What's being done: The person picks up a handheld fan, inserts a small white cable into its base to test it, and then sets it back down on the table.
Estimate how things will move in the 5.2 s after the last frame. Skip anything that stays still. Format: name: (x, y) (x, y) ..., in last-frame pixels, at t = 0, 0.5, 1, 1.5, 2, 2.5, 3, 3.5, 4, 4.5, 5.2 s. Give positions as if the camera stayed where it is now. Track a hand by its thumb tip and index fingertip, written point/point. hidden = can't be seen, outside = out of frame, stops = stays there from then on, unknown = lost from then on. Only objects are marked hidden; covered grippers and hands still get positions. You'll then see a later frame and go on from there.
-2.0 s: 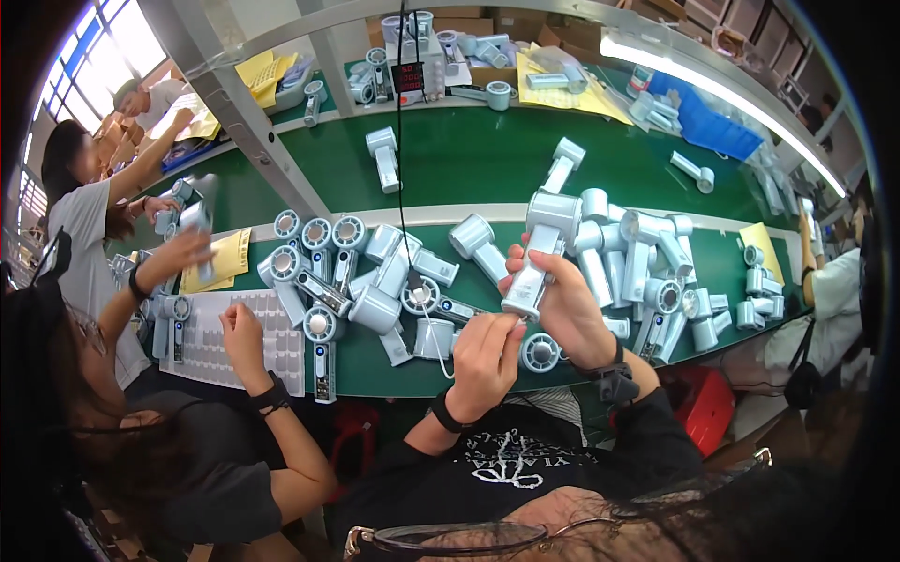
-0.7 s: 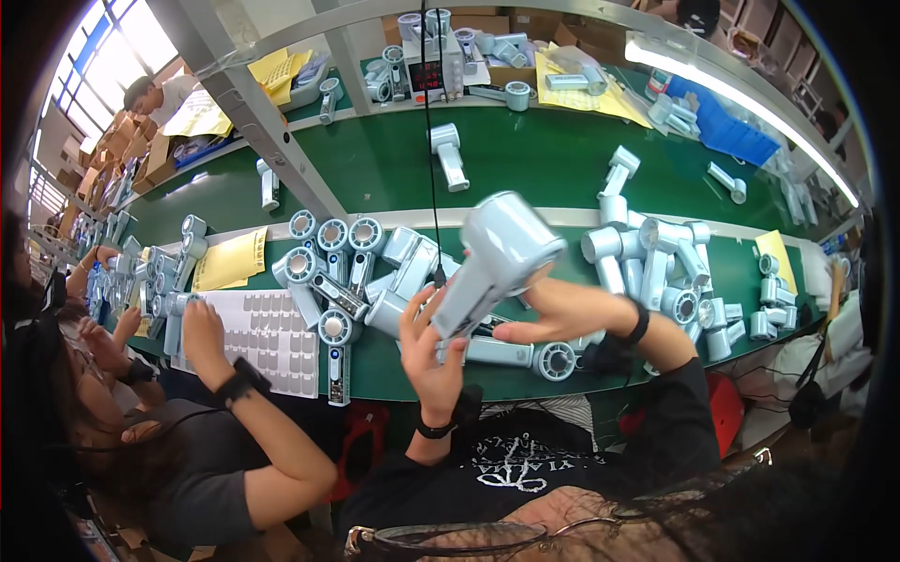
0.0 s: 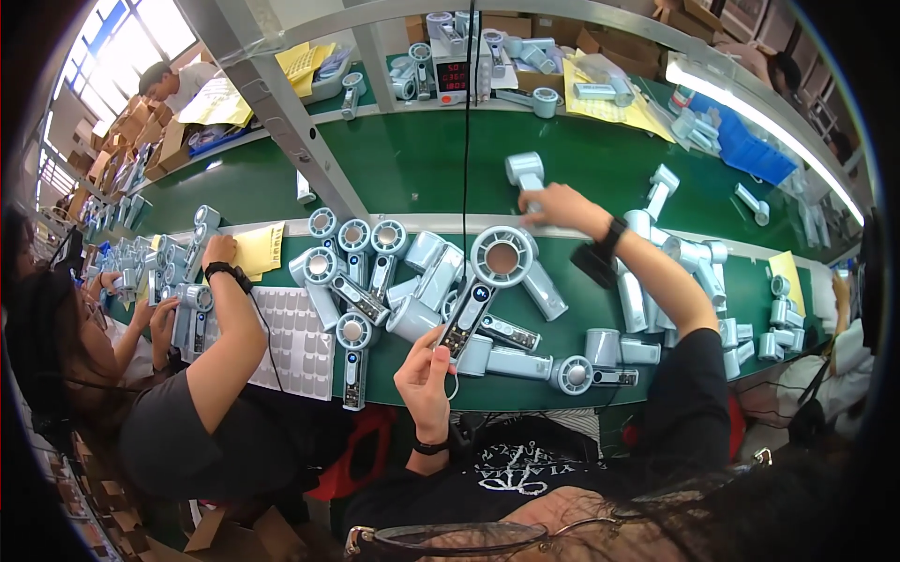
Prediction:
light blue handheld fan: (485, 288) (571, 366) (751, 348) (686, 242) (561, 177) (655, 207) stops
light blue handheld fan: (529, 180) (590, 270) stops
light blue handheld fan: (540, 285) (540, 285) (540, 285) (540, 285) (540, 285) (517, 277) (604, 298) (625, 290) (623, 292) (599, 279) (473, 285)
light blue handheld fan: hidden hidden (385, 181) (385, 181) (385, 181) (385, 181) (385, 181) (385, 181) (385, 181) (385, 181) (475, 173)
small white cable: (454, 386) (468, 348) hidden hidden hidden (459, 344) (491, 396) (497, 397) (492, 391) (478, 358) (445, 401)
left hand: (442, 347)/(450, 347) (492, 380)/(491, 388) (484, 371)/(484, 380) (488, 351)/(487, 356) (476, 354)/(476, 359) (483, 368)/(483, 371) (567, 355)/(562, 351) (570, 350)/(564, 351) (563, 353)/(558, 355) (538, 349)/(534, 354) (440, 363)/(451, 366)
right hand: (523, 223)/(526, 210) (582, 352)/(596, 291) (794, 364)/(797, 321) (711, 234)/(726, 172) (566, 161)/(591, 137) (528, 295)/(543, 271) (587, 285)/(577, 280) (598, 292)/(593, 272) (594, 320)/(596, 263) (557, 323)/(568, 260) (477, 212)/(473, 198)

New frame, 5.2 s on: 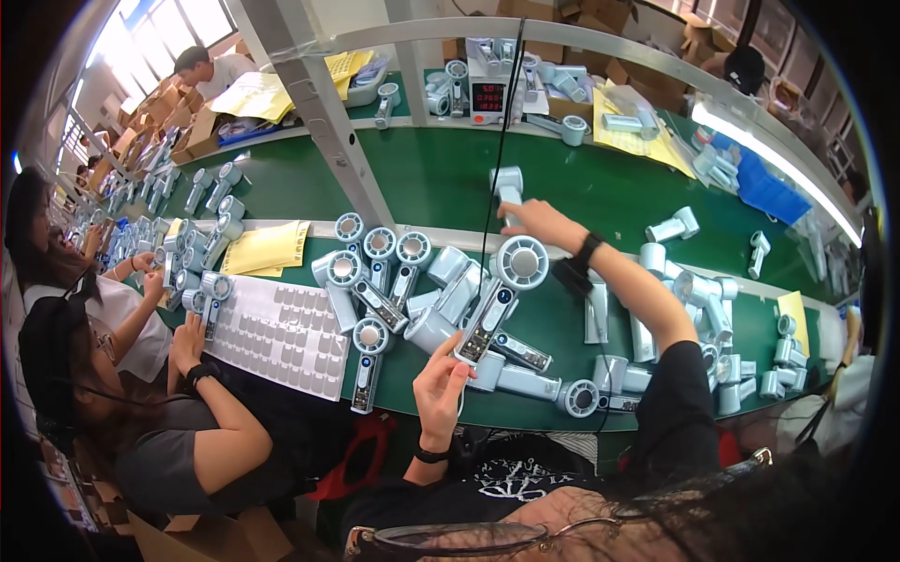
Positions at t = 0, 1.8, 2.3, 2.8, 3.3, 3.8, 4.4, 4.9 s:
light blue handheld fan: (596, 306) (596, 306) (596, 306) (608, 297) (707, 344) (679, 337) (656, 334) (652, 340)
light blue handheld fan: (501, 295) (691, 216) (750, 264) stops
light blue handheld fan: (508, 192) (544, 299) stops
small white cable: (461, 403) (500, 360) (488, 361) (484, 417) (535, 419) (536, 416) (530, 389) (532, 383)
left hand: (461, 366)/(470, 371) (539, 378)/(541, 376) (532, 376)/(532, 375) (550, 412)/(552, 408) (613, 408)/(614, 403) (614, 384)/(612, 381) (588, 391)/(587, 390) (587, 396)/(591, 394)
right hand: (505, 231)/(503, 217) (663, 202)/(698, 169) (620, 227)/(642, 218) (603, 314)/(623, 289) (667, 332)/(656, 307) (643, 330)/(641, 316) (629, 360)/(645, 319) (624, 377)/(633, 320)

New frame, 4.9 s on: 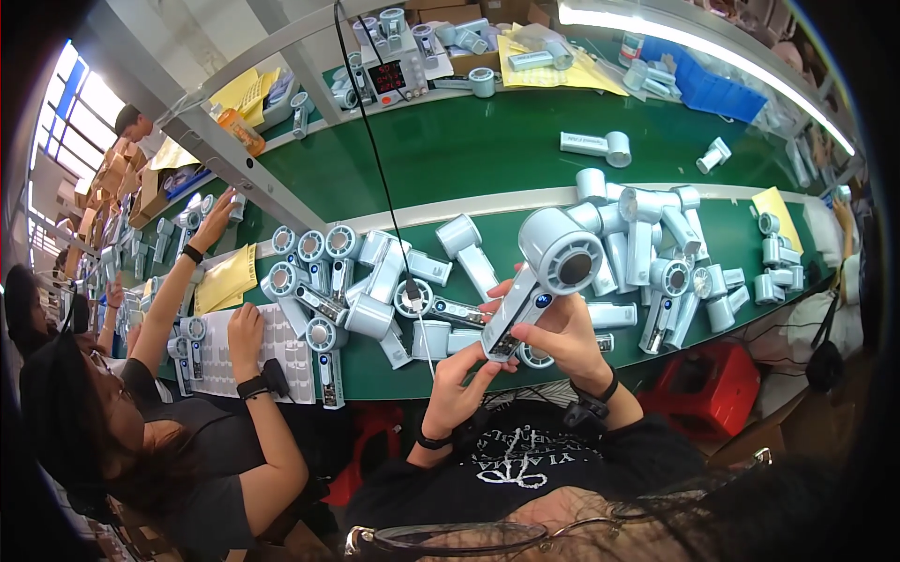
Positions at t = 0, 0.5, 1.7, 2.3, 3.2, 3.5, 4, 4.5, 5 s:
light blue handheld fan: (540, 281) (540, 294) (717, 321) (522, 124) (560, 138) stops
light blue handheld fan: (467, 253) (467, 253) (467, 253) (467, 253) (452, 252) (483, 226) (540, 264) (540, 262) (518, 267)
small white cable: (427, 354) (421, 346) hidden hidden (379, 402) (387, 401) (416, 380) (419, 382) (419, 342)
left hand: (496, 357)/(501, 353) (494, 364)/(490, 354) (401, 366)/(412, 366) (414, 348)/(417, 350) (429, 367)/(432, 369) (436, 369)/(440, 373) (498, 354)/(495, 353) (491, 337)/(487, 343) (483, 340)/(481, 334)
right hand: (512, 332)/(514, 263) (521, 363)/(519, 272) (750, 354)/(831, 302) (545, 109)/(571, 79) (464, 282)/(471, 246) (499, 256)/(501, 222) (528, 292)/(504, 258) (509, 290)/(509, 250) (496, 311)/(489, 254)

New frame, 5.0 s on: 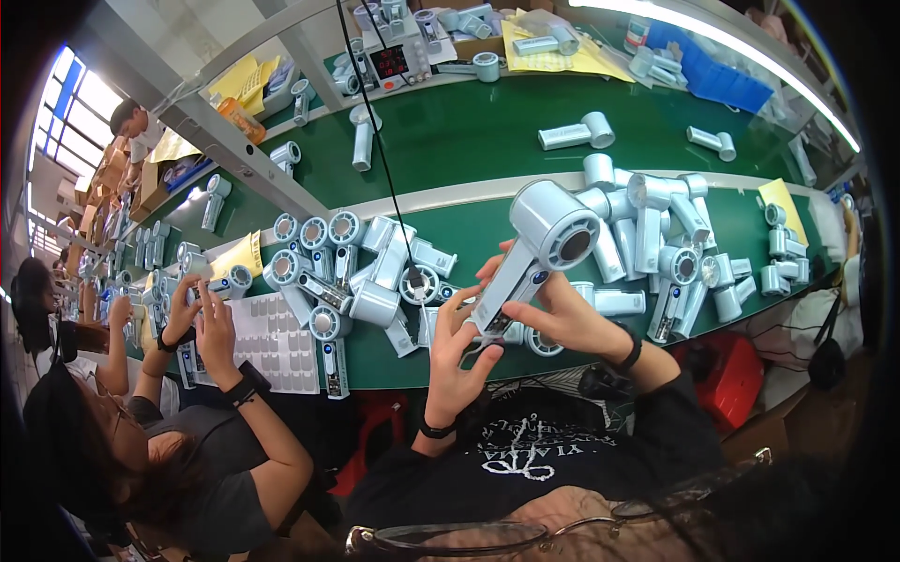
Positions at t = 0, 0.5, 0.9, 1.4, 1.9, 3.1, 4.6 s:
light blue handheld fan: (532, 256) (370, 267) (362, 260) (430, 308) (563, 400) (617, 164) (617, 164)
light blue handheld fan: (364, 135) (364, 135) (380, 126) (491, 250) stops
light blue handheld fan: (285, 157) (285, 157) (285, 157) (285, 157) (285, 157) (285, 157) (546, 284)
small white cable: (427, 334) (398, 375) (378, 363) (383, 335) hidden hidden (435, 398)
left hand: (496, 333)/(493, 326) (362, 342)/(383, 333) (348, 334)/(364, 319) (385, 370)/(407, 342) (449, 399)/(450, 409) (389, 364)/(393, 366) (527, 349)/(521, 352)
right hand: (511, 302)/(504, 242) (392, 162)/(372, 138) (399, 161)/(395, 151) (511, 305)/(495, 277) (624, 380)/(651, 322) (470, 99)/(485, 69) (538, 294)/(521, 275)

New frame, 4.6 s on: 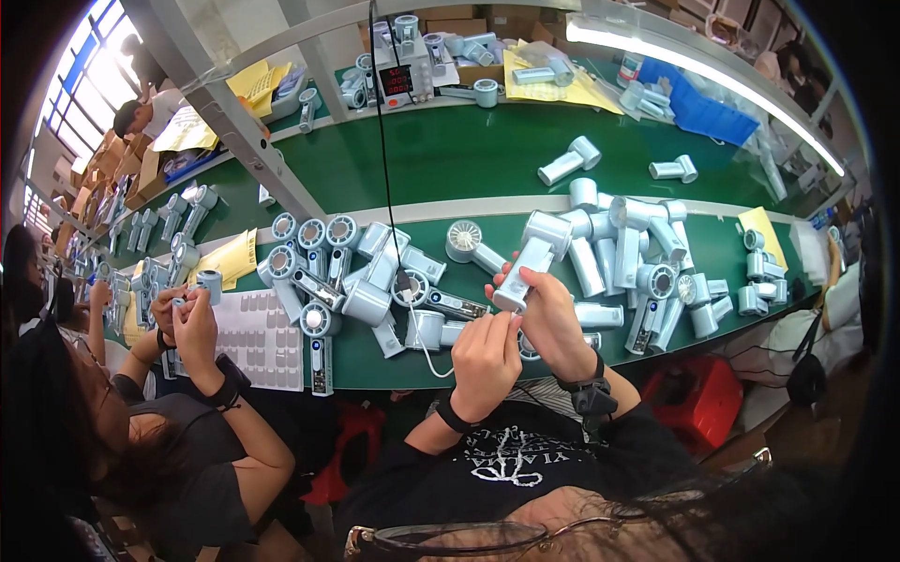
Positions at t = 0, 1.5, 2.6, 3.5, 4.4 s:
light blue handheld fan: (533, 259) (534, 281) (701, 336) (630, 240) (582, 137)
small white cable: (430, 365) (417, 334) (391, 311) (387, 342) (361, 302)
left hand: (516, 320)/(510, 323) (474, 341)/(479, 351) (438, 358)/(437, 363) (443, 331)/(444, 330) (396, 322)/(397, 320)
right hand: (525, 271)/(510, 258) (541, 311)/(564, 209) (741, 295)/(731, 279) (647, 263)/(714, 199) (449, 123)/(457, 101)

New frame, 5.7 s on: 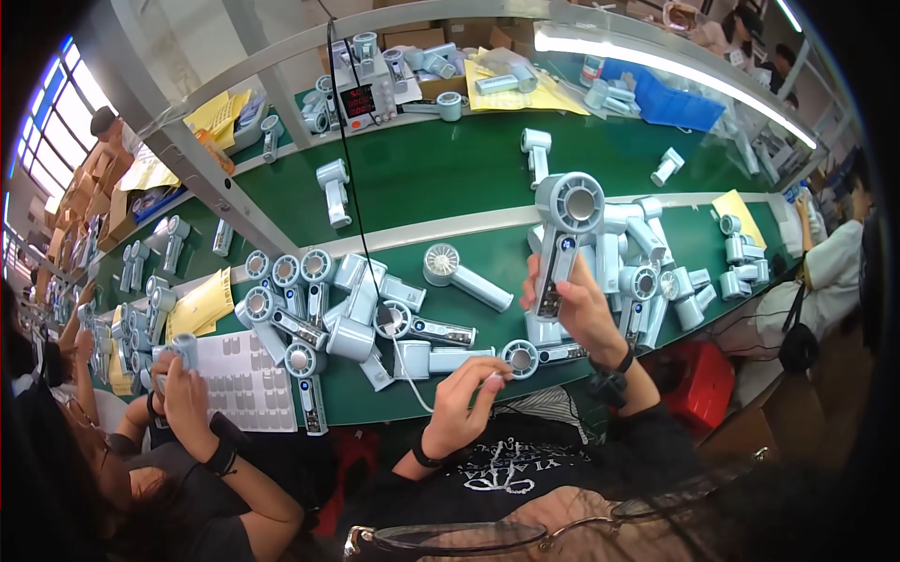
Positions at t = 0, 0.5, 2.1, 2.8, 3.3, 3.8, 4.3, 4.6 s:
light blue handheld fan: (564, 242) (562, 268) (495, 274) (445, 271) (474, 278) (422, 284) (421, 299) (458, 323)
light blue handheld fan: (335, 191) (335, 191) (335, 191) (335, 191) (335, 191) (458, 164) (489, 268) (441, 259)
small white cable: (415, 391) (448, 384) (414, 378) (396, 371) (399, 370) (401, 362) (403, 354) (404, 349)
left hand: (497, 375)/(501, 374) (530, 348)/(529, 348) (474, 346)/(475, 348) (457, 343)/(452, 345) (464, 356)/(466, 362) (415, 362)/(428, 366) (399, 375)/(414, 370) (415, 397)/(427, 401)
right hand: (557, 285)/(543, 241) (556, 291)/(524, 255) (485, 316)/(501, 265) (457, 309)/(469, 262) (457, 334)/(479, 268) (458, 186)/(464, 156) (494, 285)/(489, 240) (496, 302)/(482, 231)

